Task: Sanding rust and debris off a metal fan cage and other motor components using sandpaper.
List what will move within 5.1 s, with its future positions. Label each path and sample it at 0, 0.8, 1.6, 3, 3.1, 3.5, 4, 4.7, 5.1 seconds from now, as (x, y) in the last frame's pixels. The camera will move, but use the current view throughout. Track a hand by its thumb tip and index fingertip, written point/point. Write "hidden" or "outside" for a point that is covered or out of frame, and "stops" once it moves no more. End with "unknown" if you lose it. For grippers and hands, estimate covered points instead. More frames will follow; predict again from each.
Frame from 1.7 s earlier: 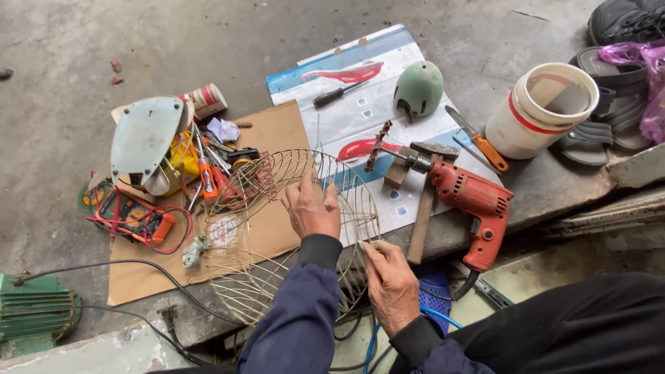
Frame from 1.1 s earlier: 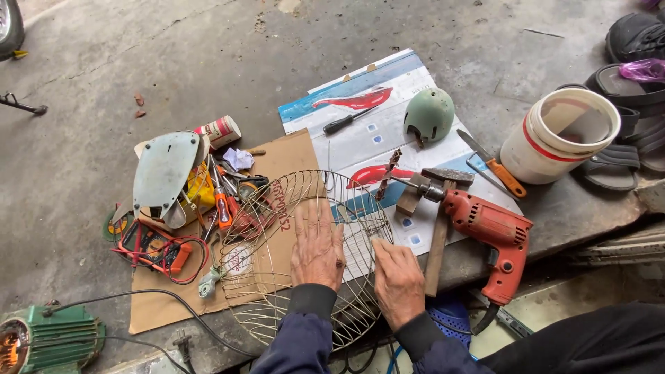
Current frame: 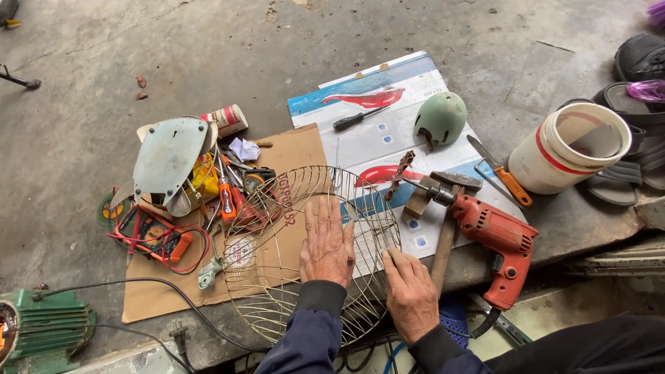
small piece of sandpaper: (390, 249) (383, 249) (376, 231) (386, 277) (382, 273) (375, 257) (386, 282) (413, 268) (392, 275)
left hand: (352, 228)/(333, 199) (351, 230)/(333, 200) (346, 236)/(335, 200) (343, 227)/(333, 200) (343, 227)/(333, 199) (343, 226)/(335, 198) (343, 222)/(334, 196) (366, 260)/(350, 218) (364, 263)/(351, 221)
right hand: (390, 269)/(385, 248) (392, 254)/(382, 245) (371, 252)/(370, 230) (391, 303)/(382, 277) (387, 299)/(380, 271) (383, 283)/(373, 257) (400, 307)/(388, 283) (421, 278)/(407, 271) (381, 277)/(390, 267)

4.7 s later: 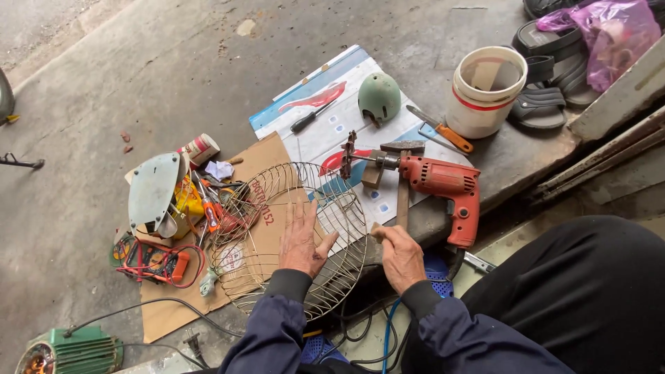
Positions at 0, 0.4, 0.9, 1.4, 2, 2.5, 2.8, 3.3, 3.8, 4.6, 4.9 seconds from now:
small piece of sandpaper: (376, 231) (358, 241) (354, 240) (355, 237) (372, 227) (328, 212) (327, 218) hidden hidden hidden hidden
left hand: (337, 234)/(315, 201) (337, 238)/(318, 204) (343, 238)/(316, 202) (345, 236)/(316, 200) (327, 226)/(304, 196) (338, 258)/(297, 224) (335, 257)/(299, 224) (335, 259)/(299, 226) (335, 257)/(299, 224) (332, 272)/(296, 222) (340, 271)/(296, 224)
right hand: (386, 238)/(371, 235) (348, 245)/(355, 235) (353, 242)/(362, 245) (354, 243)/(361, 246) (372, 235)/(372, 229) (329, 222)/(323, 213) (336, 238)/(322, 221) (340, 239)/(323, 224) (336, 235)/(320, 220) (328, 236)/(313, 220) (334, 240)/(319, 223)

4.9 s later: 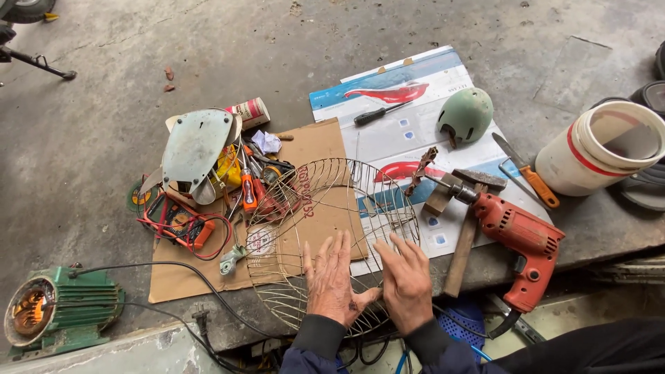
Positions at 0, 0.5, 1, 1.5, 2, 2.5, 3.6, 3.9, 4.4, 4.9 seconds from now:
small piece of sandpaper: hidden hidden hidden hidden hidden hidden (353, 167) (344, 166) (354, 167) (339, 213)
left hand: (379, 294)/(346, 233) (377, 297)/(347, 235) (372, 300)/(348, 238) (384, 301)/(346, 239) (388, 299)/(345, 240) (388, 293)/(347, 244) (348, 275)/(350, 251) (388, 298)/(353, 248) (391, 304)/(358, 249) (388, 307)/(351, 245)
right hand: (385, 264)/(376, 243) (374, 266)/(364, 250) (372, 269)/(361, 251) (364, 250)/(351, 235) (364, 229)/(347, 214) (356, 225)/(345, 207) (356, 179)/(353, 166) (347, 182)/(340, 172) (365, 173)/(352, 167) (353, 231)/(335, 215)

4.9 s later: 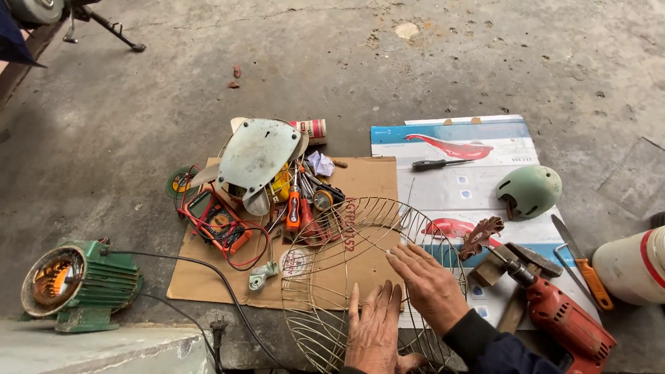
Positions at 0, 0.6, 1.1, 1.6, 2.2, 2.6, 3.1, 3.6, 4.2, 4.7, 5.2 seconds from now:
round wire fan cage: (374, 291) (384, 293) (387, 300) (385, 294) (381, 287) stops
small piece of sandpaper: (393, 252) (394, 244) (390, 231) (388, 229) (397, 219) (384, 232) (402, 220) (411, 211) (375, 224) (405, 204) (378, 223)
left hand: (421, 362)/(394, 286) (429, 361)/(406, 292) (387, 312)/(330, 270) (393, 317)/(334, 269) (387, 314)/(329, 268) stops
right hand: (404, 274)/(390, 254) (400, 258)/(395, 248) (396, 243)/(386, 231) (399, 239)/(390, 231) (412, 232)/(396, 218) (391, 251)/(384, 238) (410, 233)/(402, 223) (418, 223)/(407, 209) (384, 240)/(376, 229) (412, 213)/(407, 208) (388, 240)/(380, 230)

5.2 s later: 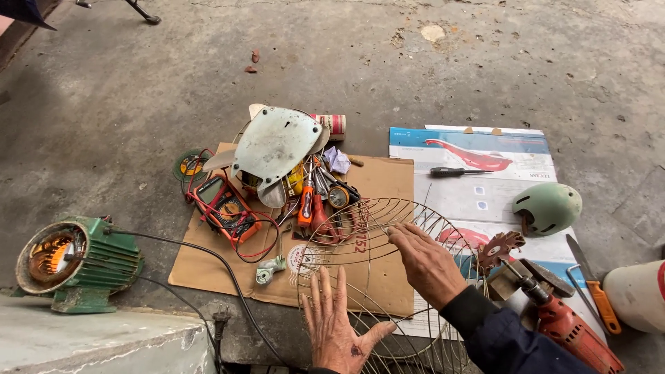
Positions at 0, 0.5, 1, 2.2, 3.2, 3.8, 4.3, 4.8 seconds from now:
round wire fan cage: (391, 293) (391, 293) (392, 293) (392, 293) (390, 291) (392, 281) (414, 286) (405, 301)
small piece of sandpaper: (391, 231) (416, 224) (416, 221) (412, 209) (371, 220) (421, 188) (522, 326) (465, 366)
left hand: (394, 324)/(340, 271) (394, 325)/(340, 272) (393, 324)/(341, 272) (395, 324)/(342, 272) (390, 325)/(339, 272) (390, 314)/(335, 261) (372, 300)/(359, 261) (398, 354)/(372, 270)
right hand: (400, 249)/(393, 239) (423, 238)/(415, 224) (419, 231)/(416, 222) (420, 219)/(414, 210) (379, 233)/(371, 222) (427, 193)/(420, 191) (540, 348)/(531, 323) outside/(472, 367)

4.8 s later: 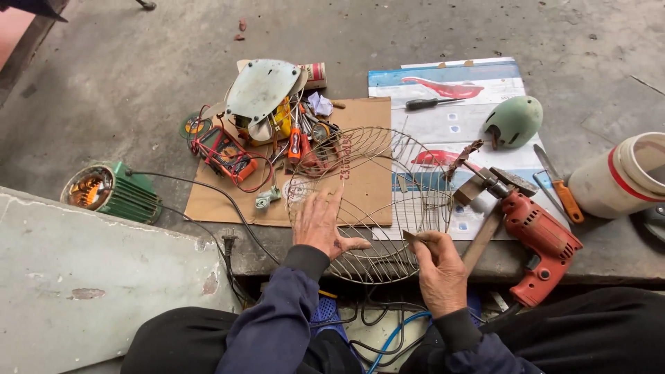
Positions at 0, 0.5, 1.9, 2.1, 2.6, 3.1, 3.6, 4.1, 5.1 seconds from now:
small piece of sandpaper: (412, 239) (398, 234) (384, 222) (370, 215) (387, 224) (377, 211) (385, 217) (401, 230) (393, 198)
left hand: (368, 248)/(340, 182) (385, 247)/(342, 189) (385, 246)/(342, 190) (376, 244)/(343, 188) (385, 245)/(342, 189) stops
right hand: (416, 248)/(418, 239) (405, 251)/(396, 233) (395, 245)/(383, 227) (381, 232)/(372, 214) (397, 246)/(388, 227) (385, 230)/(378, 207) (392, 238)/(385, 214) (404, 254)/(399, 231) (399, 219)/(389, 200)

